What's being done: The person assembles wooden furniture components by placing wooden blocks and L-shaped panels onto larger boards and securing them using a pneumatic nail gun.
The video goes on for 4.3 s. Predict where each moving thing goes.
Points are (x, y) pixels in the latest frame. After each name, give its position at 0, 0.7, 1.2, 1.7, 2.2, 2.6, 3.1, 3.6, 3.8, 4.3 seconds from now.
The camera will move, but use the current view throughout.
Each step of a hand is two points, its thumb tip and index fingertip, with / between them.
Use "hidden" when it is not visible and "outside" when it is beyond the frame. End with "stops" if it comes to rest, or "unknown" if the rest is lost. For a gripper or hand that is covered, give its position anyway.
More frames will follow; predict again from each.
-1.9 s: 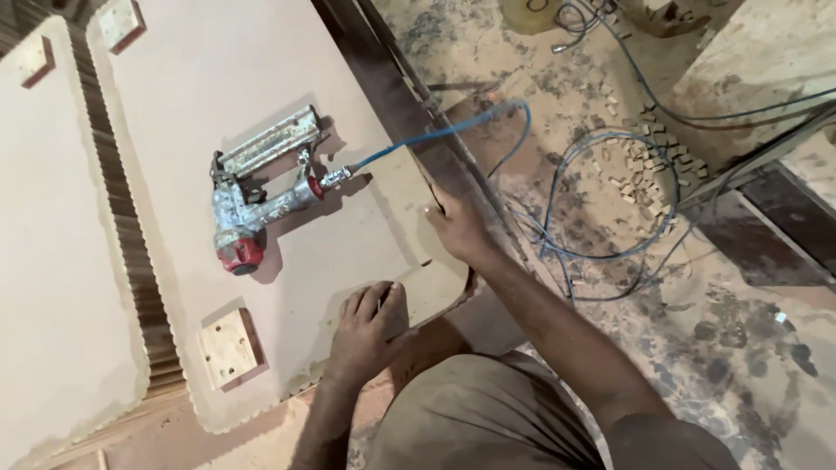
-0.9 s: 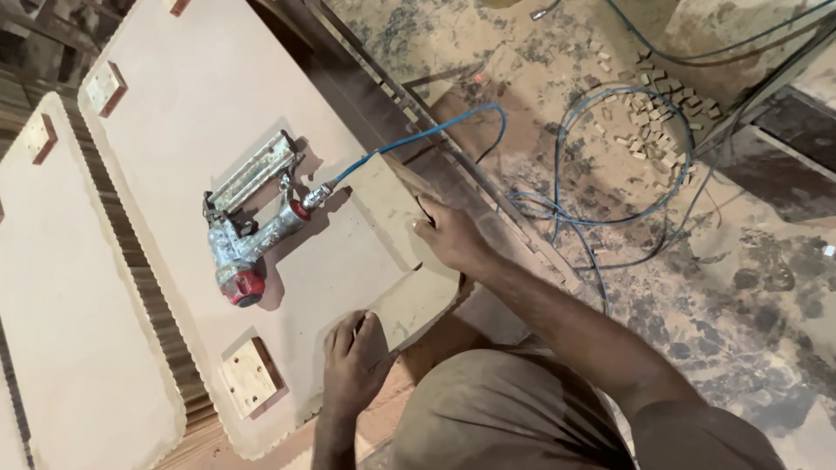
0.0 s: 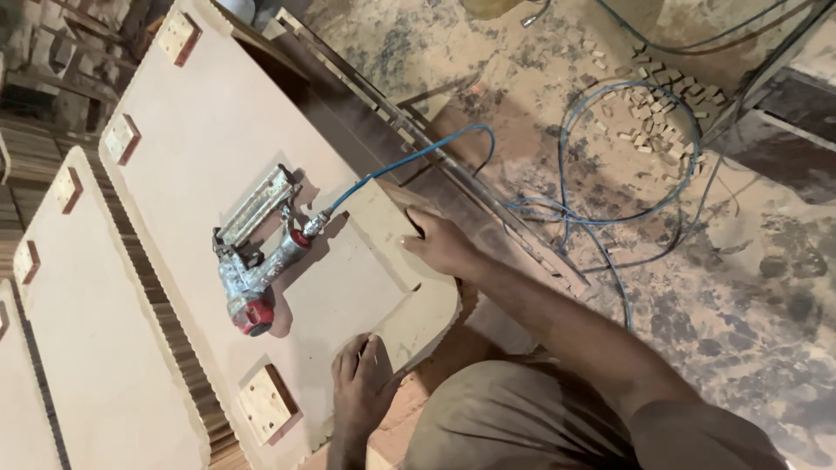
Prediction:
L-shaped wooden template: (435, 287) (438, 285) (433, 282) (435, 285) (427, 285) (430, 281) (447, 235) (451, 229) (445, 258) (429, 271)
left hand: (402, 373)/(373, 336) (389, 382)/(359, 346) (387, 387)/(358, 350) (387, 390)/(360, 352) (378, 398)/(350, 366) (385, 392)/(354, 364) (391, 384)/(359, 359) (395, 381)/(365, 353) (394, 387)/(362, 359) (390, 382)/(357, 352)
right hand: (404, 241)/(407, 210) (402, 238)/(397, 215) (402, 238)/(392, 224) (422, 225)/(415, 208) (425, 213)/(418, 202) (434, 203)/(431, 195) (468, 153)/(465, 143) (469, 141)/(469, 132) (456, 169)/(454, 159) (432, 189)/(427, 180)

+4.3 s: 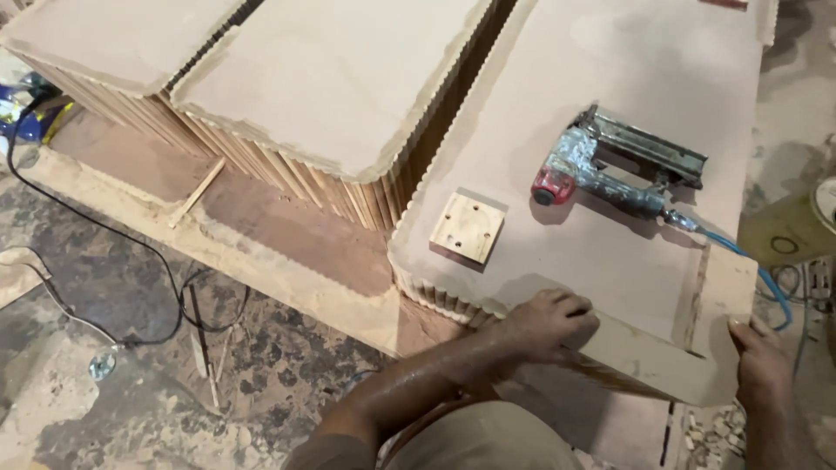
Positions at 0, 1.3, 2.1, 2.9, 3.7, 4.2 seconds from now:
L-shaped wooden template: (713, 366) (708, 361) (708, 384) (706, 374) stops
square wooden block with four holes: hidden (355, 46) (374, 66) (653, 252) (672, 354) (759, 299)
left hand: (574, 361)/(594, 319) (528, 327)/(535, 280) (378, 100)/(339, 57) (569, 239)/(582, 243) (578, 361)/(549, 354) (636, 362)/(623, 276)
right hand: (735, 319)/(728, 306) (741, 319)/(742, 309) (738, 333)/(730, 330) (722, 340)/(746, 310) (655, 464)/(657, 441) (701, 369)/(692, 360)

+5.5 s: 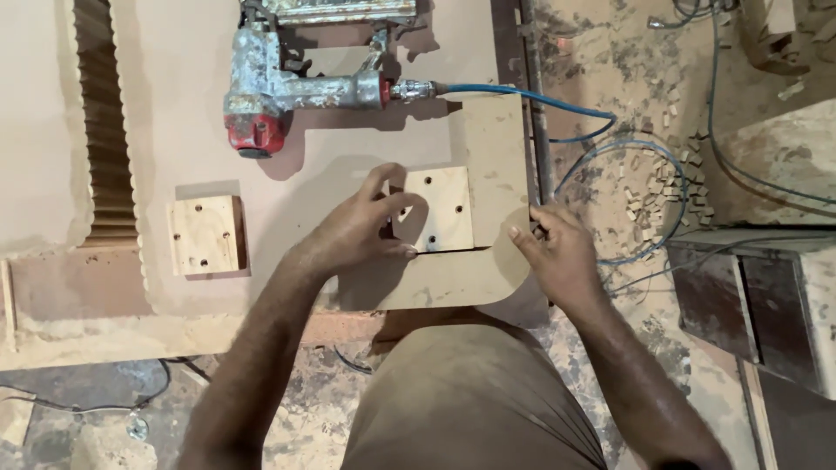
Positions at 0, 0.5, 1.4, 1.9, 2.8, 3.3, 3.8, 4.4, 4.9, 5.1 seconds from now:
L-shaped wooden template: (500, 258) (500, 259) (498, 259) (497, 258) (488, 257) (485, 257) (483, 256) (492, 255) stops
left hand: (408, 258)/(417, 199) (418, 299)/(440, 197) (415, 307)/(431, 224) (416, 317)/(424, 251) (414, 309)/(417, 250) (414, 308)/(416, 250) (414, 309)/(420, 250) (403, 310)/(417, 250) stops
right hand: (512, 231)/(524, 211) (511, 231)/(525, 208) (512, 231)/(529, 206) (503, 218)/(517, 177) (499, 217)/(519, 164) (493, 214)/(521, 157) (496, 211)/(517, 155) (494, 211)/(512, 167) (498, 211)/(509, 182) (500, 210)/(509, 182)

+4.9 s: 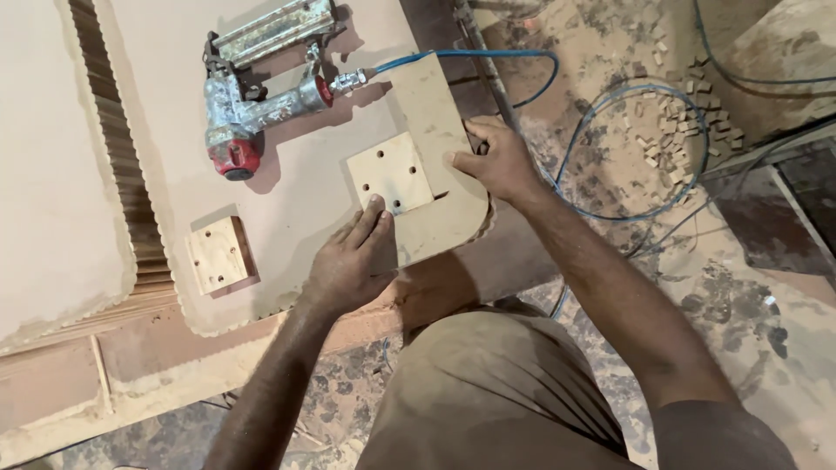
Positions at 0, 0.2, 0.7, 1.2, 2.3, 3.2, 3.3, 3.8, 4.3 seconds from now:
left hand: (391, 273)/(387, 212) (392, 272)/(386, 213) (392, 274)/(388, 214) (386, 284)/(376, 224) (379, 279)/(373, 220) (363, 283)/(363, 234) (367, 283)/(362, 231) (412, 275)/(381, 204) (409, 263)/(374, 201)
right hand: (451, 159)/(457, 132) (454, 158)/(457, 132) (456, 162)/(457, 129) (432, 122)/(435, 81) (438, 120)/(437, 91) (436, 118)/(430, 90) (435, 117)/(430, 89) (411, 73)/(406, 12) (309, 132)/(250, 101)

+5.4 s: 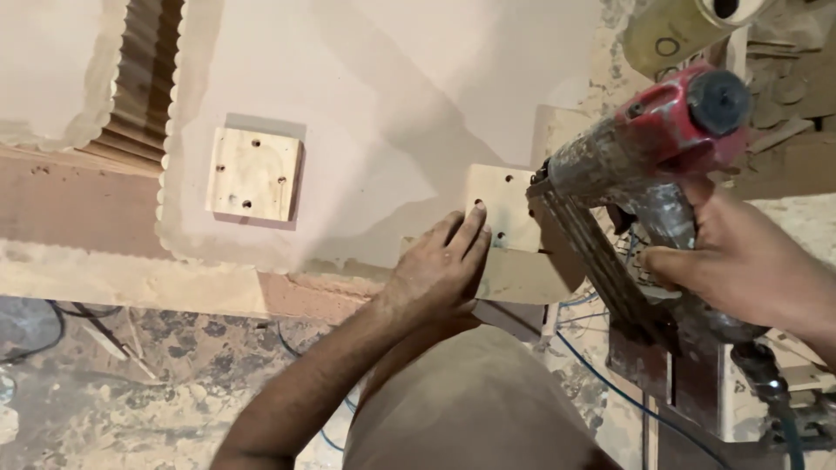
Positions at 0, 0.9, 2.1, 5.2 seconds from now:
L-shaped wooden template: (555, 268) (520, 278) (522, 275) outside
square wooden block with four holes: (504, 208) (494, 207) (489, 179) (489, 179)
pneumatic nail gun with red cap: (640, 189) (603, 175) (651, 255) (196, 131)
left hand: (468, 285)/(482, 222) (470, 304)/(473, 230) (442, 299)/(438, 234) outside
right hand: (643, 258)/(635, 159) (605, 247)/(592, 153) (651, 327)/(649, 229) (44, 420)/(39, 409)

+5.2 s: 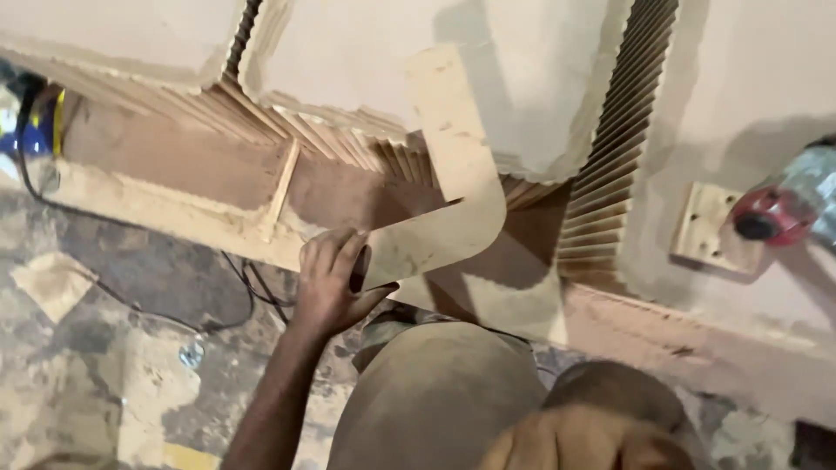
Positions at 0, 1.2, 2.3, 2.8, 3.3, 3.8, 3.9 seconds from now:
L-shaped wooden template: (475, 211) (549, 157) (572, 159) (570, 154) (569, 148) (571, 156) (574, 155)
left hand: (388, 288)/(358, 231) (438, 173)/(462, 107) (457, 177)/(478, 123) (500, 171)/(512, 115) (494, 164)/(507, 118) (463, 173)/(486, 116) (464, 172)/(486, 115)
right hand: (760, 447)/(772, 438) (584, 160)/(605, 151) (604, 141)/(614, 138) unknown

